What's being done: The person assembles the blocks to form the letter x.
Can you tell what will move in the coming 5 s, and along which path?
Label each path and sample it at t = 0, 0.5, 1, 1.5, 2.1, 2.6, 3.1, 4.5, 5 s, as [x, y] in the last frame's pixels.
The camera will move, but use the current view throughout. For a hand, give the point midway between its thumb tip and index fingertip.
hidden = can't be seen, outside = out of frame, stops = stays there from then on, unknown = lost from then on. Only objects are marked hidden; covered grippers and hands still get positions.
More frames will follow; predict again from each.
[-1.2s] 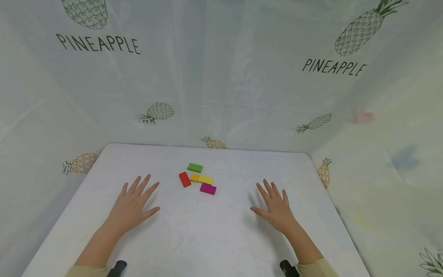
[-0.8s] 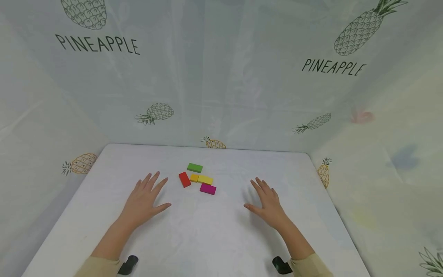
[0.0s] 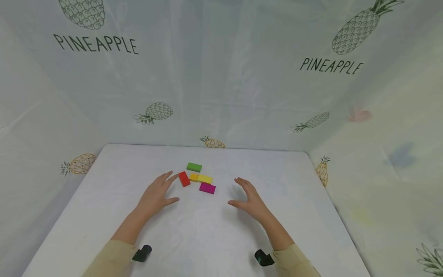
red rectangular block: [184, 179] [184, 179] [184, 179] [184, 179] [184, 179] [185, 180] [185, 183] [179, 208] [179, 213]
left hand: [176, 190] [181, 187] [183, 186] [186, 186] [186, 186] [187, 186] [186, 190] [182, 213] [182, 218]
right hand: [233, 193] [220, 197] [211, 198] [204, 205] [199, 208] [200, 207] [201, 203] [194, 208] [190, 212]

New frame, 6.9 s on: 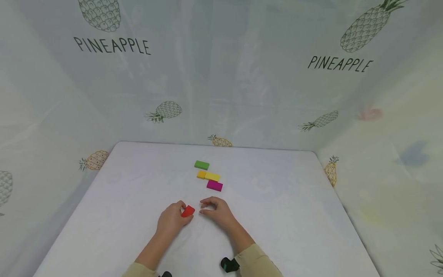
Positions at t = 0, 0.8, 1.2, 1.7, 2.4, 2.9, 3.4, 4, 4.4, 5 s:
small orange-yellow square block: [201, 175] [201, 175] [201, 175] [201, 175] [201, 175] [201, 174] [201, 175] [200, 174] [199, 176] [199, 185]
right hand: [200, 209] [201, 209] [201, 205] [205, 189] [201, 181] [200, 178] [200, 177] [199, 177] [198, 179] [197, 188]

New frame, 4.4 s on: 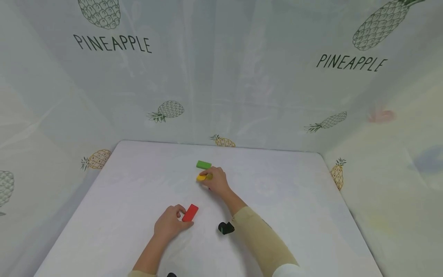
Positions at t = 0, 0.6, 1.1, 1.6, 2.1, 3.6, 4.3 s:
small orange-yellow square block: [201, 178] [201, 187] [201, 194] [199, 200] stops
right hand: [200, 180] [199, 189] [199, 198] [197, 203] stops

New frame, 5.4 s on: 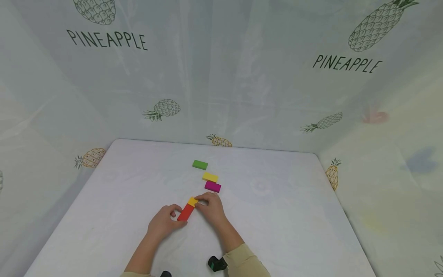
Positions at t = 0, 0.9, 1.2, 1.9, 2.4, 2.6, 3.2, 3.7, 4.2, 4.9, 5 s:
magenta rectangular block: [213, 186] [213, 186] [213, 186] [213, 186] [213, 186] [212, 186] [212, 186] [212, 186] [210, 185] [203, 187] [202, 186]
right hand: [194, 204] [194, 204] [195, 203] [201, 195] [208, 188] [209, 188] [211, 189] [211, 189] [208, 189] [202, 189] [201, 189]

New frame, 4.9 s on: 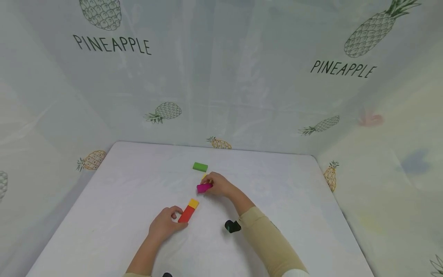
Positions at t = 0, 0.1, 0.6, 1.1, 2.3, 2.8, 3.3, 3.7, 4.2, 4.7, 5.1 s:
right hand: [203, 190] [202, 190] [198, 193] [198, 196] stops

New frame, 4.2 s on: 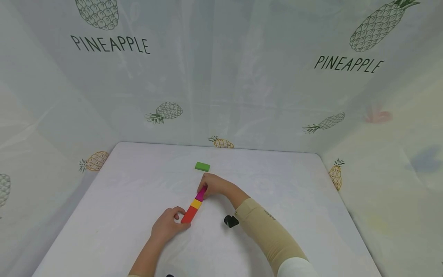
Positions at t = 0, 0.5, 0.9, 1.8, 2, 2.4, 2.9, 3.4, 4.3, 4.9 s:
right hand: [200, 198] [200, 198] [200, 198] [205, 188] [207, 186] stops

